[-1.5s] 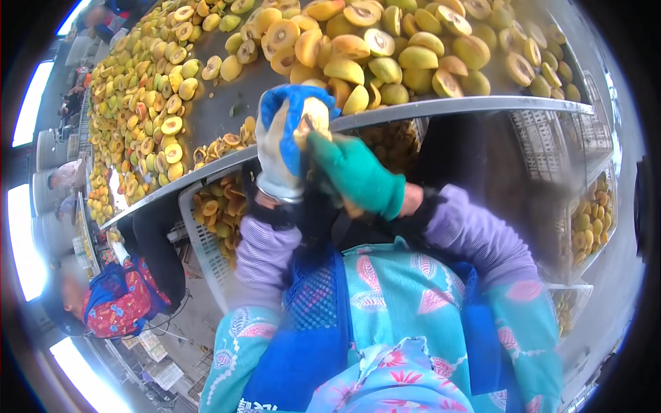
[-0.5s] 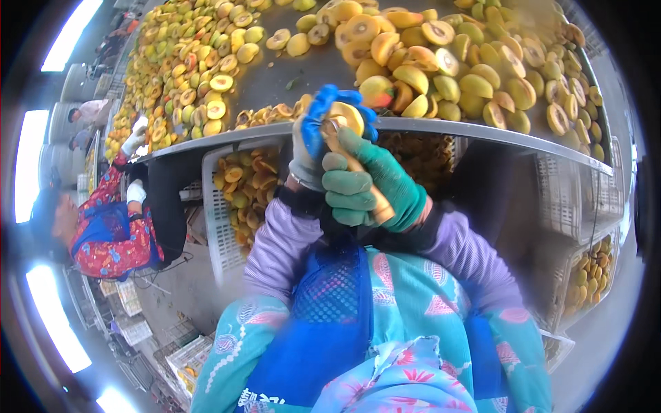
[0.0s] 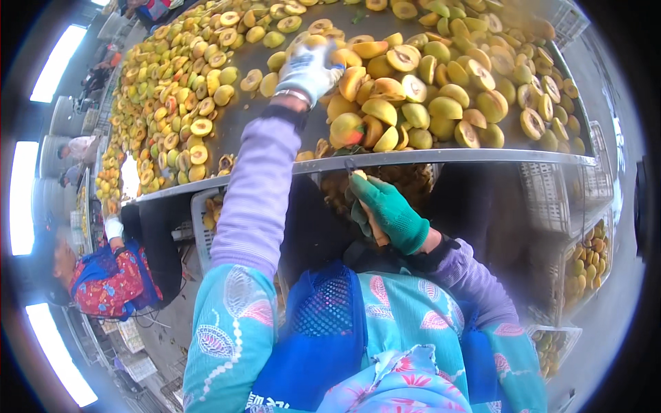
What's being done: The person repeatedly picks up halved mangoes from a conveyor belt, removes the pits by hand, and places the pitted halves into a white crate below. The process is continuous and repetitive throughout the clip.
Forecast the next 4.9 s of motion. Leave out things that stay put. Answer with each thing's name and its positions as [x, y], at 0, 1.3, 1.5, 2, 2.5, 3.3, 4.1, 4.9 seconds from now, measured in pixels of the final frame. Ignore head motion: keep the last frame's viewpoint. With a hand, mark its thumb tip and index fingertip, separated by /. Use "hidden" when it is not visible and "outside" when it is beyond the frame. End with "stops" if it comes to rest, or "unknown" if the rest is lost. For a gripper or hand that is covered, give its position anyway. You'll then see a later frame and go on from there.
wooden-handled pitting knife: [367, 204] [347, 197] [344, 196] [371, 192] [345, 237] [352, 145] [361, 153] [332, 239]
yellow fruit half: [316, 45] [345, 147] [352, 134] [412, 148] [275, 186] hidden hidden hidden
yellow fruit half: hidden hidden hidden hidden hidden [330, 129] [356, 133] [253, 200]
left hand: [332, 69]/[320, 48] [355, 138]/[351, 132] [353, 107]/[357, 112] [401, 150]/[385, 125] [284, 179]/[288, 174] [324, 113]/[326, 99] [359, 132]/[358, 112] [241, 175]/[263, 171]
right hand: [354, 176]/[352, 199] [345, 168]/[337, 163] [343, 141]/[325, 170] [364, 137]/[363, 174] [330, 189]/[340, 228] [342, 152]/[354, 155] [349, 150]/[342, 173] [320, 203]/[332, 240]

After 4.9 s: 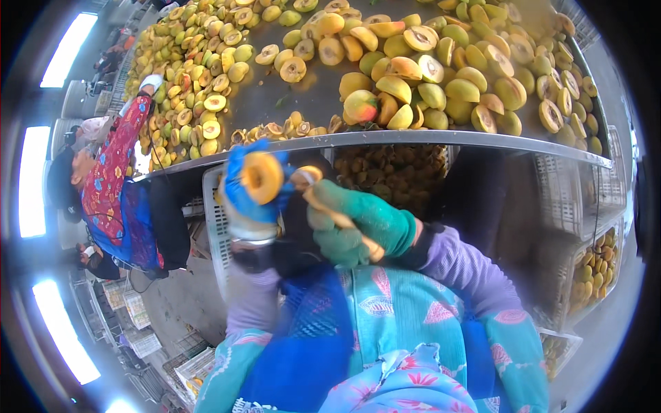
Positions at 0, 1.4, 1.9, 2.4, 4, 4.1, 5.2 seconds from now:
wooden-handled pitting knife: [339, 217] [357, 148] [365, 184] [393, 181] [352, 191] [354, 189] [367, 131]
red-green fruit half: [359, 106] [353, 130] [345, 131] hidden hidden hidden hidden
yellow fruit half: hidden hidden [362, 104] [364, 102] [333, 131] [318, 141] hidden
yellow fruit half: [354, 85] [354, 85] [354, 85] [354, 85] [354, 85] [354, 85] [350, 117]
left hand: [249, 151]/[272, 148] [359, 117]/[362, 109] [333, 108]/[347, 113] [369, 112]/[350, 92] [321, 111]/[337, 111] [313, 120]/[324, 114] [342, 103]/[357, 97]
right hand: [328, 179]/[339, 217] [342, 150]/[343, 162] [361, 146]/[363, 184] [383, 148]/[376, 168] [356, 146]/[356, 185] [354, 149]/[354, 188] [358, 140]/[369, 146]

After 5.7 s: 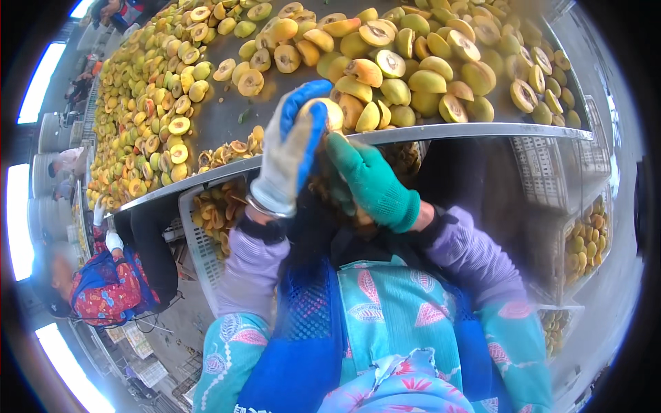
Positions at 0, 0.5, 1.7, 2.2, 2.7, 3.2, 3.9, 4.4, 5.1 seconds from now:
wooden-handled pitting knife: [334, 163] [341, 192] [363, 204] [323, 130] [317, 138] [314, 146] [322, 196] [319, 198] [330, 210]
yellow fruit half: [322, 116] [333, 133] [223, 223] hidden hidden hidden hidden hidden hidden
yellow fruit half: [250, 83] [250, 83] [250, 83] [271, 95] [283, 133] [285, 143] [307, 140] [306, 149] [219, 215]
left hand: [327, 115]/[329, 102] [330, 109]/[347, 117] [233, 200]/[231, 200] [274, 93]/[270, 88] [262, 108]/[295, 99] [311, 129]/[306, 116] [311, 103]/[325, 118] [302, 100]/[332, 114] [229, 198]/[227, 190]
right hand: [330, 133]/[329, 172] [331, 141]/[319, 186] [351, 181]/[350, 205] [310, 141]/[319, 143] [309, 153]/[331, 150] [303, 160]/[324, 149] [307, 150]/[299, 190] [306, 155]/[303, 193] [315, 181]/[323, 218]

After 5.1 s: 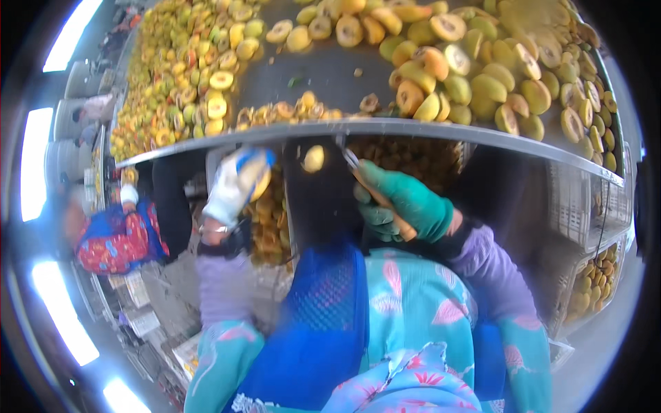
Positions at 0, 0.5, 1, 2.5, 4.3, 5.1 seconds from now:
wooden-handled pitting knife: [376, 194] [414, 130] [373, 118] hidden [347, 193] [369, 193]
yellow fruit half: hidden [352, 50] [360, 100] [550, 135] hidden hidden
yellow fruit half: hidden hidden hidden hidden [340, 134] [365, 119]
left hand: [267, 163]/[266, 154] [356, 62]/[347, 30] [374, 90]/[371, 81] [562, 130]/[556, 123] [339, 115]/[348, 106] [356, 83]/[369, 99]
right hand: [366, 162]/[367, 201] [402, 104]/[395, 119] [361, 124]/[370, 135] [548, 136]/[520, 131] [334, 148]/[334, 184] [364, 131]/[351, 176]

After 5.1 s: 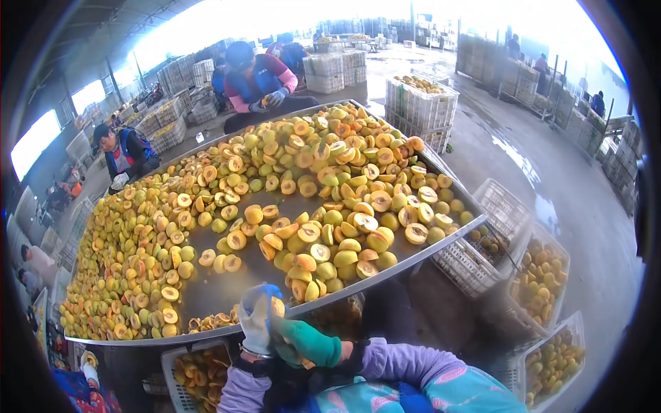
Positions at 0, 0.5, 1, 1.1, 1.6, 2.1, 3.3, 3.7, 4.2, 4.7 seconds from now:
wooden-handled pitting knife: [291, 345] [286, 348] [361, 274] [353, 271] [306, 248] [278, 314] [285, 355] [300, 342] [271, 314] [281, 316]
yellow fruit half: hidden hidden hidden hidden [236, 290] [267, 304] [239, 342] hidden hidden hidden
yellow fruit half: hidden hidden hidden hidden hidden [241, 291] [241, 291] [244, 284] [260, 304] [273, 304]
left hand: [265, 288]/[275, 296] [254, 303]/[273, 311] [228, 317]/[220, 309] [286, 278]/[277, 264] [241, 283]/[242, 279] [264, 299]/[263, 291] [224, 327]/[242, 326] [245, 285]/[233, 274] [265, 304]/[261, 288] [274, 305]/[270, 288]
right hand: [276, 312]/[278, 339] [267, 325]/[273, 348] [353, 257]/[354, 258] [382, 223]/[384, 222] [301, 259]/[313, 256] [271, 323]/[286, 322] [273, 335]/[280, 356] [285, 329]/[289, 343] [265, 320]/[275, 322] [274, 324]/[283, 327]

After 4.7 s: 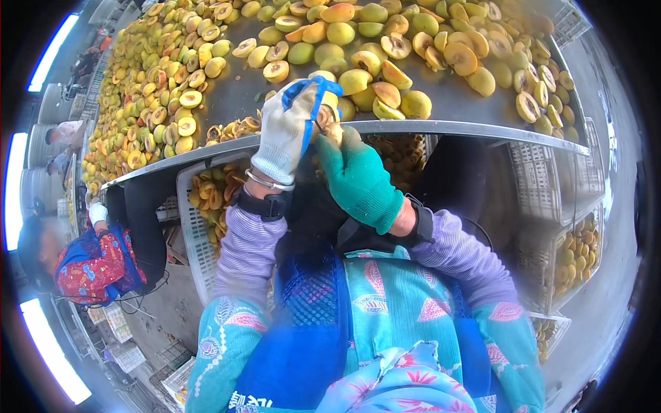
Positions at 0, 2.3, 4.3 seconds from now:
wooden-handled pitting knife: [333, 132] [370, 197] [350, 178]
left hand: [325, 113]/[326, 87] [234, 166]/[218, 164] [355, 99]/[355, 106]
right hand: [319, 142]/[331, 148] [358, 169]/[360, 194] [342, 118]/[331, 150]

